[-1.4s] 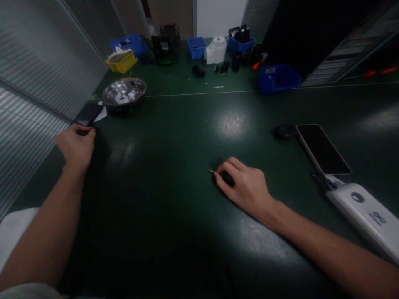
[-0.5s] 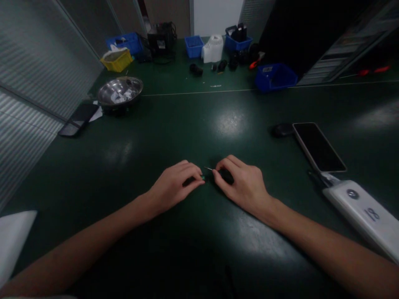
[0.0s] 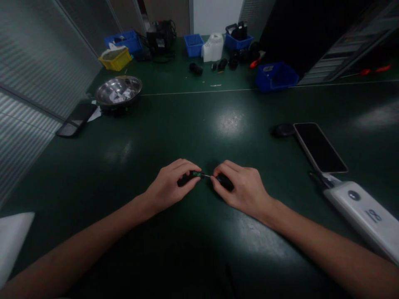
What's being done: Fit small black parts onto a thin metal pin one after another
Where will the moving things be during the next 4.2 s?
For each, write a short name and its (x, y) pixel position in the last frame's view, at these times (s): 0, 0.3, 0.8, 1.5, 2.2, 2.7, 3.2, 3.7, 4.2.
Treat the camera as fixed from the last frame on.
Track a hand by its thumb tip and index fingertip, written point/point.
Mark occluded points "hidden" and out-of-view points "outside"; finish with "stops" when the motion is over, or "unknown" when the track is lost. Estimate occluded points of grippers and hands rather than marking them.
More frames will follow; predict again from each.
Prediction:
small black part with green insert: (189, 176) (189, 177) (190, 181) (191, 180) (194, 175) (113, 130) (87, 129) (86, 131) (84, 129)
left hand: (198, 180)/(201, 173) (198, 179)/(203, 176) (199, 183)/(205, 181) (199, 180)/(209, 171) (192, 178)/(203, 172) (121, 131)/(120, 125) (95, 129)/(93, 123) (96, 131)/(91, 127) (94, 129)/(90, 124)

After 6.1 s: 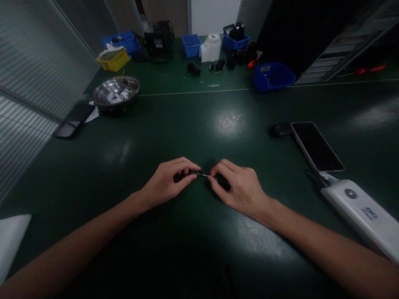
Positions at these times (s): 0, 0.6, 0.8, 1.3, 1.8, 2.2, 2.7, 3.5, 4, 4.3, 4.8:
small black part with green insert: (187, 174) (186, 178) (186, 178) (188, 180) (193, 177) (145, 137) (87, 130) (88, 129) stops
left hand: (197, 179)/(204, 172) (197, 183)/(204, 178) (197, 183)/(206, 176) (195, 180)/(210, 168) (195, 181)/(205, 175) (149, 141)/(153, 133) (94, 129)/(90, 123) (96, 129)/(95, 123) stops

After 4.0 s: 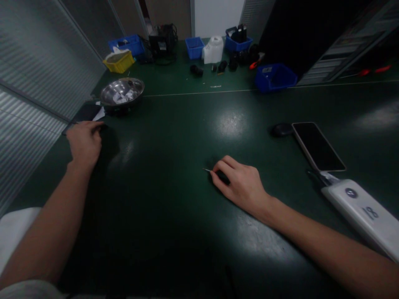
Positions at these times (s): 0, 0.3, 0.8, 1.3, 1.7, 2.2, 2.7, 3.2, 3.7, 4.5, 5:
small black part with green insert: (97, 128) (98, 128) (97, 128) (98, 127) (98, 128) (101, 127) (102, 126) (100, 128) (119, 125) (189, 173) (188, 175)
left hand: (101, 131)/(104, 123) (102, 130)/(105, 123) (102, 129)/(104, 123) (101, 129)/(102, 124) (100, 130)/(102, 125) (106, 129)/(106, 123) (107, 128)/(108, 123) (106, 128)/(104, 124) (126, 127)/(125, 124) (195, 178)/(199, 170) (194, 178)/(202, 173)

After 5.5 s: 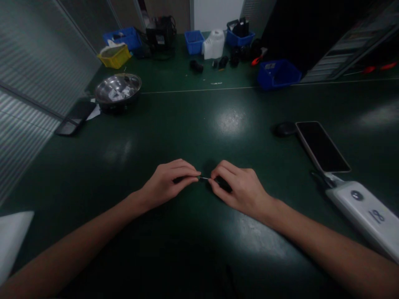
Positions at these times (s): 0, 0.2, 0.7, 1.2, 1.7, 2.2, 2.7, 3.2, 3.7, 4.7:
black-handled metal pin tool: (220, 182) (220, 183) (219, 184) (221, 178) (226, 172) (224, 176) (223, 178) (225, 174) stops
small black part with green insert: (188, 177) (188, 177) (189, 181) (192, 178) (193, 178) (195, 179) (195, 180) (192, 173) (97, 129) (107, 125)
left hand: (195, 181)/(202, 176) (196, 181)/(203, 175) (198, 185)/(207, 180) (195, 182)/(209, 170) (198, 182)/(208, 175) (197, 184)/(207, 176) (196, 184)/(205, 177) (188, 174)/(197, 168) (106, 128)/(104, 123) (117, 126)/(115, 122)
right hand: (212, 182)/(213, 181) (212, 183)/(212, 181) (211, 183)/(211, 182) (215, 176)/(216, 175) (218, 169)/(220, 171) (217, 173)/(219, 174) (215, 175)/(217, 176) (217, 171)/(219, 173) stops

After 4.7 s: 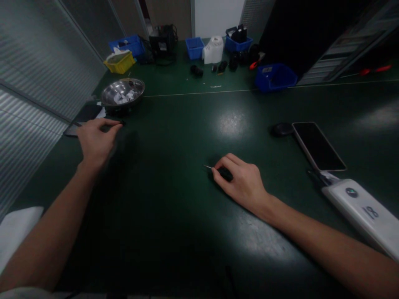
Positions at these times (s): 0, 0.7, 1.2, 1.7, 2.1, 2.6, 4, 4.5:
black-handled metal pin tool: (223, 173) (221, 177) (220, 179) stops
small black part with green insert: (112, 126) (190, 172) (189, 174) (189, 176) (189, 177) (191, 178) (190, 174) (123, 131)
left hand: (122, 127)/(119, 123) (196, 176)/(201, 169) (195, 176)/(202, 174) (195, 178)/(202, 177) (197, 180)/(203, 177) (198, 182)/(206, 178) (192, 176)/(200, 170) (130, 133)/(127, 125)
right hand: (215, 170)/(217, 171) (213, 175)/(214, 175) (212, 178)/(213, 177) (211, 179)/(211, 178) (211, 180)/(211, 179) (210, 181)/(210, 179) (212, 178)/(214, 179) (212, 178)/(213, 179)

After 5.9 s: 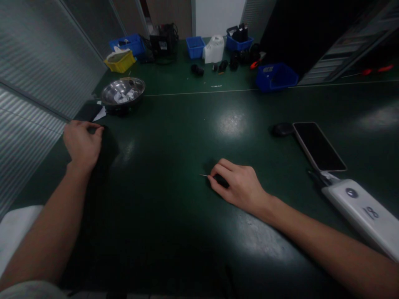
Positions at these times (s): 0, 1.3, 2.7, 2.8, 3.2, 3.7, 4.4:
small black part with green insert: (95, 130) (189, 172) (189, 176) (189, 176) (186, 174) (194, 177) (91, 130)
left hand: (105, 129)/(100, 126) (195, 177)/(200, 171) (196, 179)/(206, 172) (194, 178)/(206, 169) (190, 177)/(203, 168) (196, 182)/(205, 176) (102, 130)/(96, 125)

